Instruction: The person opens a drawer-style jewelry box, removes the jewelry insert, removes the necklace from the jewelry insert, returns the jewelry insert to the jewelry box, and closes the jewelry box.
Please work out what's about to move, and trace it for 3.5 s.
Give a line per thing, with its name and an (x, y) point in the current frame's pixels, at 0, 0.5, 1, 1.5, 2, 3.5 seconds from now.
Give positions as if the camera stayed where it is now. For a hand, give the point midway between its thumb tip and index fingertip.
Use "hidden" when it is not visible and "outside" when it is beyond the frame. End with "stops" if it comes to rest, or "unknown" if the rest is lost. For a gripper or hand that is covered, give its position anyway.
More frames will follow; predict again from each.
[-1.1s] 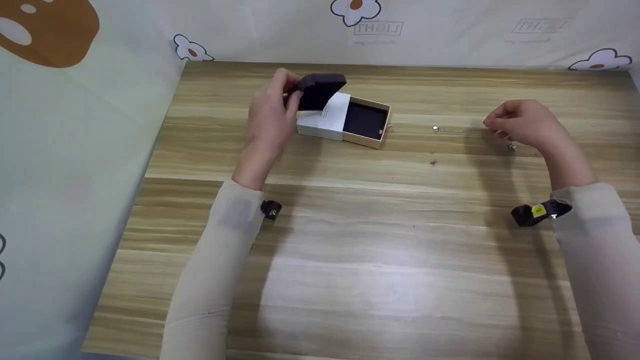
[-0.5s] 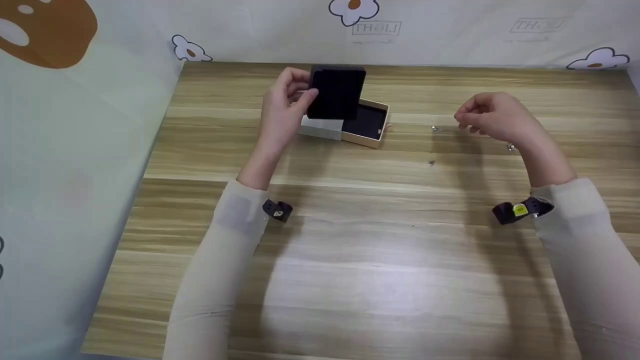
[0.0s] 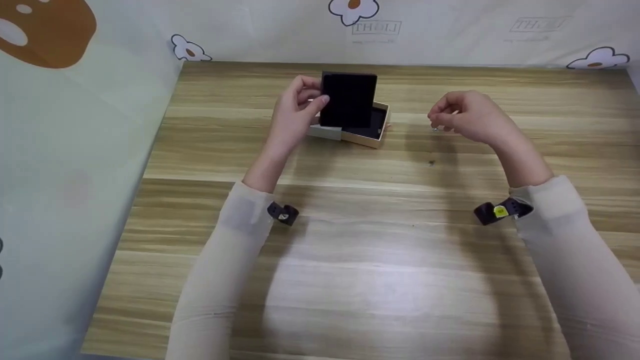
black square jewelry insert: (348, 100) (353, 105) (360, 110) (365, 113) (369, 113) (380, 109)
left hand: (322, 95) (327, 100) (335, 105) (340, 105) (344, 107) (329, 111)
right hand: (429, 121) (408, 124) (400, 124) (391, 116) (387, 116) (396, 114)

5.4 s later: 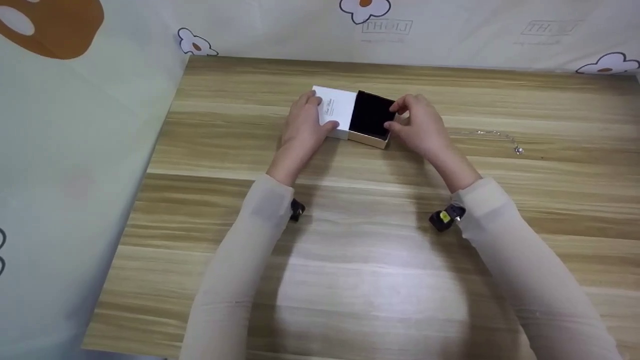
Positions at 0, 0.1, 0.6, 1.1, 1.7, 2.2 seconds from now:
black square jewelry insert: (373, 114) (373, 114) (372, 115) (369, 118) (362, 120) (361, 119)
right hand: (386, 120) (385, 121) (375, 122) (362, 135) (348, 135) (351, 136)

